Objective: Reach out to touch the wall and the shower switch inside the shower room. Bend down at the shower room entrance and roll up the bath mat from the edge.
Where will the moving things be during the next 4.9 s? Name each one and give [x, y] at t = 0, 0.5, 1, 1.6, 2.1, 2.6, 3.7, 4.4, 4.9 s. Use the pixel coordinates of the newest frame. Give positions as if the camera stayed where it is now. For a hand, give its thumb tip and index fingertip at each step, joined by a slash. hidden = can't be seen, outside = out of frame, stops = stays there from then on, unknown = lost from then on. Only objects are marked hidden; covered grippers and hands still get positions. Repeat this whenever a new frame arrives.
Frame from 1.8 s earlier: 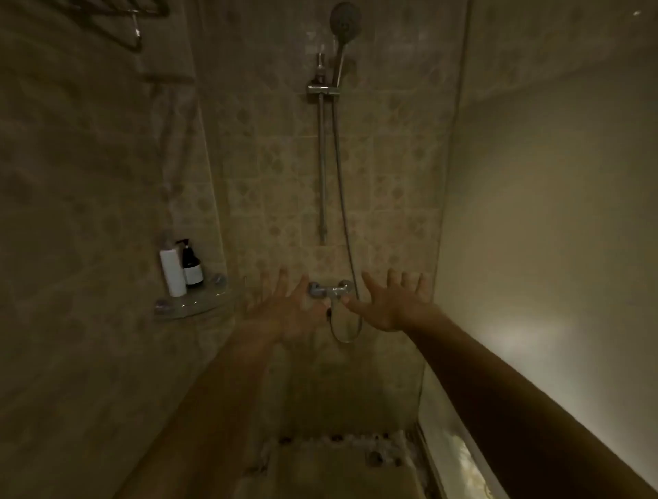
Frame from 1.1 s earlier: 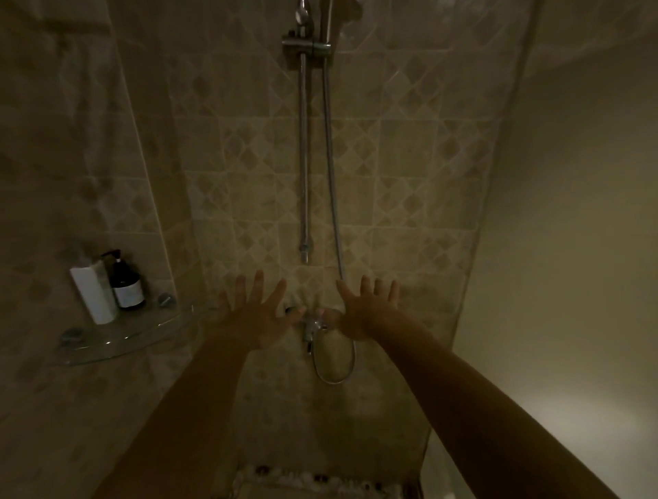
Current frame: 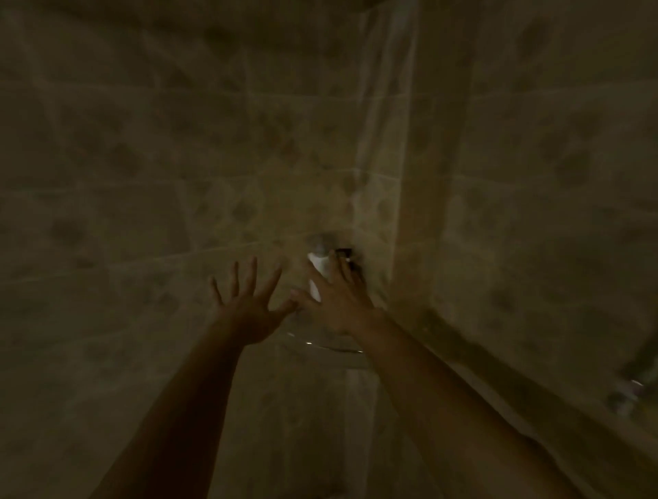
left hand: [298, 299]/[277, 260] [113, 356]/[49, 344] unknown
right hand: [297, 289]/[306, 256] [139, 332]/[142, 294] outside outside outside outside outside outside outside

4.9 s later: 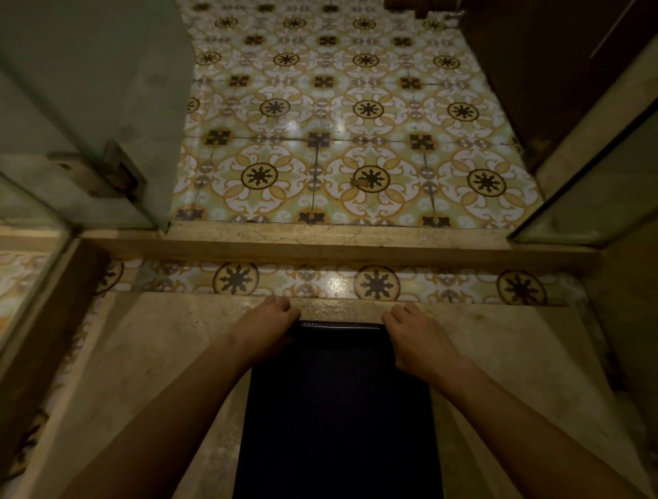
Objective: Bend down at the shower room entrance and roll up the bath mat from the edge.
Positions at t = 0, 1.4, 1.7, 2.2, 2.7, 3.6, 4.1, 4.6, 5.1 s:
dark navy bath mat: [340, 414] [340, 432] [340, 433] [340, 441] [340, 443] [340, 455] [340, 463] [340, 468] [341, 474]
left hand: [292, 334]/[298, 316] [286, 348]/[297, 330] [292, 350]/[301, 328] [286, 346]/[295, 332] [288, 346]/[294, 339] [288, 356]/[298, 342] [284, 366]/[296, 354] [283, 374]/[297, 362] [287, 374]/[296, 365]
right hand: [399, 349]/[389, 330] [411, 364]/[394, 346] [414, 368]/[397, 349] [402, 360]/[386, 341] [399, 358]/[384, 340] [402, 367]/[389, 349] [403, 380]/[391, 357] [404, 385]/[389, 367] [408, 386]/[395, 372]

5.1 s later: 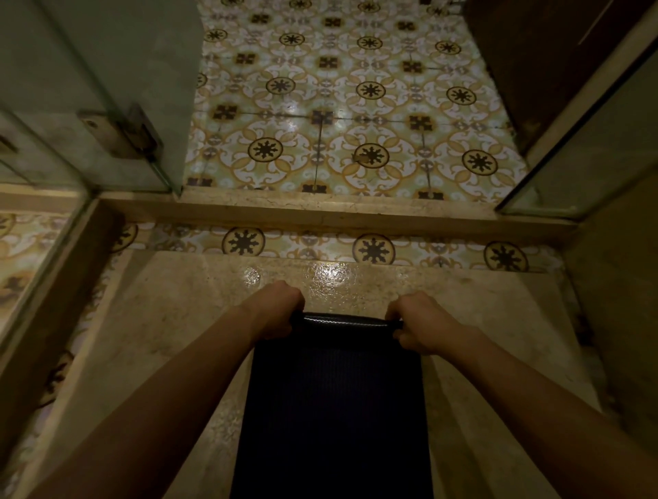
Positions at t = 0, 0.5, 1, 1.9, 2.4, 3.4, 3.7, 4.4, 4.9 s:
dark navy bath mat: [337, 403] [337, 413] [337, 416] [335, 426] [333, 426] [349, 355] [349, 358] [348, 363] [350, 365]
left hand: [292, 320]/[300, 314] [287, 333]/[297, 324] [285, 335]/[293, 330] [279, 353]/[291, 334] [278, 361]/[294, 338] [295, 296]/[299, 286] [294, 300]/[300, 287] [290, 306]/[299, 296] [290, 311]/[306, 297]
right hand: [398, 332]/[388, 322] [393, 351]/[393, 330] [395, 353]/[386, 335] [392, 360]/[382, 339] [394, 369]/[388, 348] [401, 305]/[396, 289] [407, 305]/[399, 291] [407, 310]/[396, 296] [409, 316]/[397, 302]

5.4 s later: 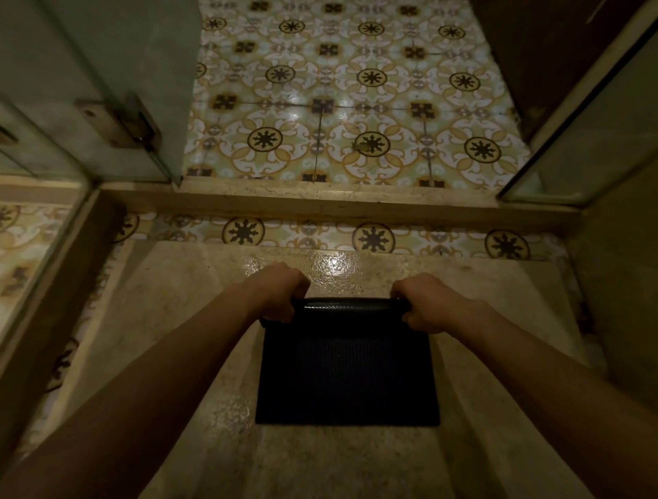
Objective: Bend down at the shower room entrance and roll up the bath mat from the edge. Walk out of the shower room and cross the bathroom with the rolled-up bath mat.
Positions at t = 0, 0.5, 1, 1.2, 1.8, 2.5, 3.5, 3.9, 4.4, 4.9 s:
dark navy bath mat: [347, 357] [347, 362] [347, 367] [347, 370] [347, 373] [348, 386] [347, 415] [348, 428] [312, 242] hidden
left hand: [286, 312]/[297, 300] [287, 317]/[304, 305] [285, 334]/[303, 317] [286, 342]/[306, 317] [282, 347]/[304, 324] [283, 378]/[305, 346] [296, 433]/[305, 378] [294, 445]/[306, 388] [140, 253]/[210, 175] unknown
right hand: [404, 316]/[392, 297] [404, 324]/[391, 301] [404, 336]/[393, 312] [406, 344]/[398, 325] [410, 344]/[395, 328] [406, 382]/[398, 352] [405, 428]/[394, 388] [410, 463]/[397, 412] [464, 343]/[427, 249] unknown

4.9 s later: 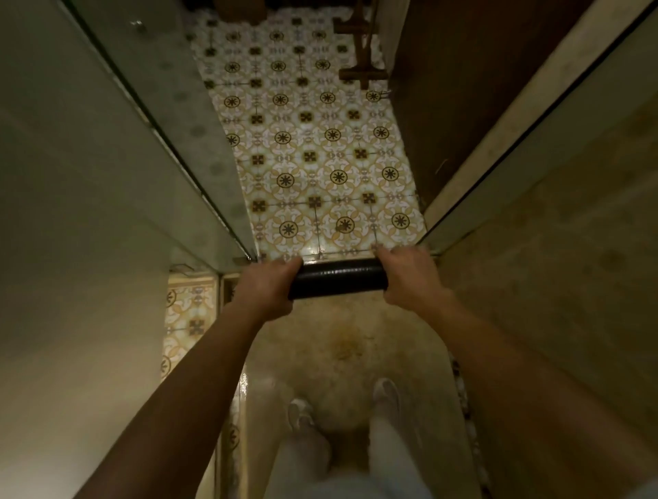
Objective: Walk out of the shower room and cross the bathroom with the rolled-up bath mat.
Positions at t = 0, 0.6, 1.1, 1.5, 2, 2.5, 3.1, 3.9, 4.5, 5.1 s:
dark navy bath mat: [338, 278] [349, 147] [344, 61] outside outside outside outside outside outside outside
left hand: [292, 298]/[300, 269] [302, 166]/[312, 134] [297, 76]/[306, 47] [264, 13]/outside outside outside outside outside outside outside
right hand: [388, 291]/[382, 261] [394, 171]/[389, 140] [387, 83]/[381, 54] [341, 13]/outside outside outside outside outside outside outside

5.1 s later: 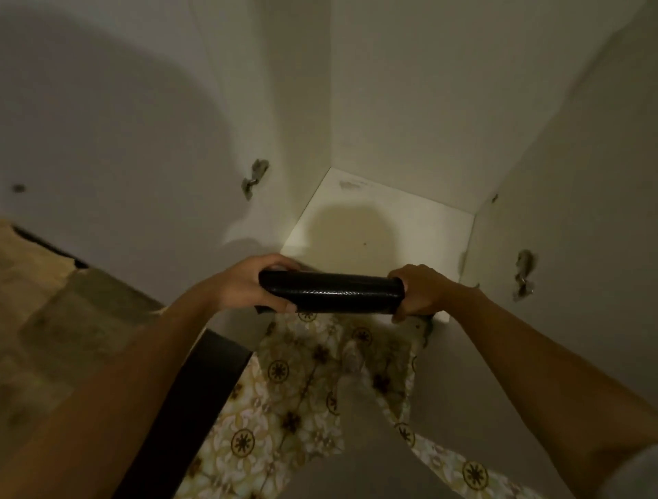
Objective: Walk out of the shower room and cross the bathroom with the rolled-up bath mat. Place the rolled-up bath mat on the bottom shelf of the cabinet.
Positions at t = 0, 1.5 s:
dark navy bath mat: [337, 292] [367, 188]
left hand: [294, 309]/[301, 272] [345, 174]/[342, 176]
right hand: [395, 323]/[388, 299] [399, 193]/[403, 192]

